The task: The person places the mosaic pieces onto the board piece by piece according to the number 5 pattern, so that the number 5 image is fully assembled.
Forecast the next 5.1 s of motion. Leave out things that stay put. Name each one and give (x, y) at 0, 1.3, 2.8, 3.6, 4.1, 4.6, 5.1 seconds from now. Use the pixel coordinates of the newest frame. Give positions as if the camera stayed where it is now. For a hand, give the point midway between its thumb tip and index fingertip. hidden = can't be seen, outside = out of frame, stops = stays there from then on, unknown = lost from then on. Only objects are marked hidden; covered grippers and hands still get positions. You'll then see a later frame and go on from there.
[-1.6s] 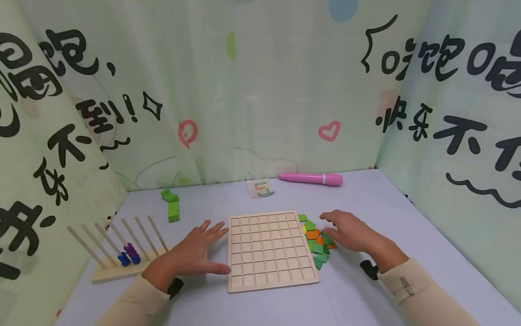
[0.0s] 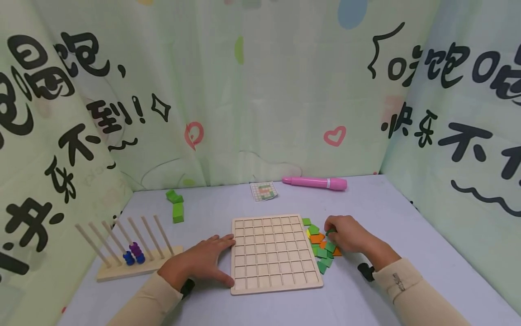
dark green rounded mosaic tile: (329, 235) (260, 226) (259, 231) stops
orange square mosaic tile: (316, 239) (316, 239) (316, 239) (316, 239) (314, 238) (315, 235) (304, 228)
right hand: (332, 233) (268, 223) (264, 224) (310, 227) (317, 237) (320, 236) (308, 227)

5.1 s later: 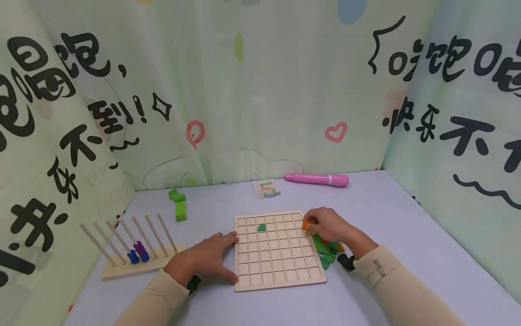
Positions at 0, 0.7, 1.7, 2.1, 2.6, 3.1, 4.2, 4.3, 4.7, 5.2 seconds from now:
orange square mosaic tile: (306, 225) (268, 232) (262, 236) stops
orange square mosaic tile: (323, 233) (323, 233) (323, 233) (323, 233) (321, 233) (319, 234) (317, 232) (316, 231) (301, 233) (276, 237)
right hand: (310, 225) (277, 229) (269, 231) (272, 229) (301, 229) (325, 230) (324, 230) (322, 229) (308, 229) (284, 234)

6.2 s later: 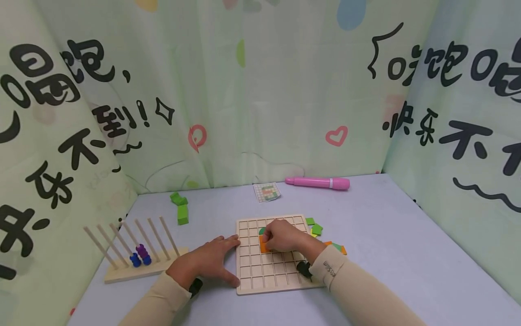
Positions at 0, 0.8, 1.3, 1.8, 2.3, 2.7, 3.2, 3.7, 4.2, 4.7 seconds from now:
orange square mosaic tile: (329, 243) (329, 243) (329, 243) (329, 243) (328, 245) (331, 246) (330, 244) (308, 238) (287, 241) (276, 247)
right hand: (273, 243) (278, 242) (304, 236) (329, 239) (334, 245) (337, 245) (336, 241) (315, 236) (296, 238) (285, 243)

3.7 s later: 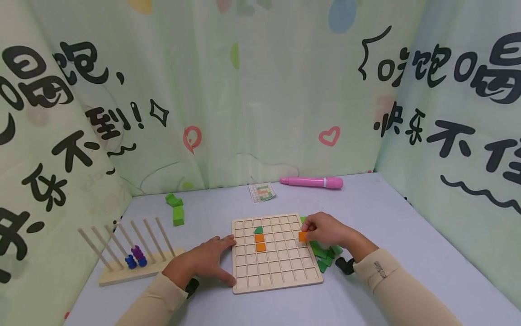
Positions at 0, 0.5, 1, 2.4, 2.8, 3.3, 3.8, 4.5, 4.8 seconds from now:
orange square mosaic tile: (303, 236) (282, 240) (271, 246) stops
right hand: (310, 234) (291, 237) (280, 242) (279, 241) (302, 241) (331, 242) (344, 246) (344, 244) (349, 246)

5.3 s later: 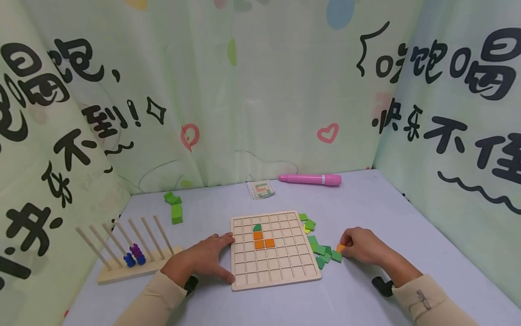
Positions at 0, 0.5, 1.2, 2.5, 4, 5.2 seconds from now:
orange square mosaic tile: (341, 248) (335, 241) (295, 236) (279, 243) stops
light green square mosaic tile: (310, 224) (310, 224) (310, 224) (310, 224) (309, 223) (292, 226)
right hand: (347, 247) (341, 239) (302, 233) (285, 237) (312, 219) (299, 223)

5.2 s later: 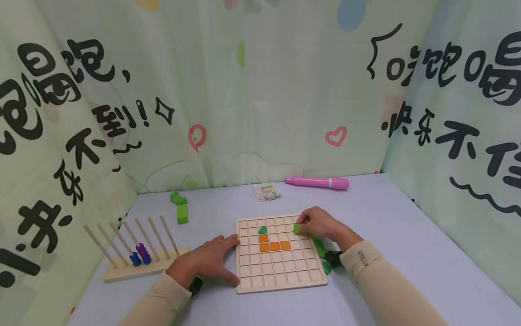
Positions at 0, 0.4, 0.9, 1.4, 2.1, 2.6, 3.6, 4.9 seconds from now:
light green square mosaic tile: (298, 229) (279, 228) (272, 228) stops
light green square mosaic tile: (309, 219) (309, 219) (309, 219) (309, 219) (309, 219) (309, 218) (313, 220) (281, 227)
right hand: (305, 226) (287, 223) (279, 224) (279, 225) (295, 217) (313, 216) (319, 218) (289, 224)

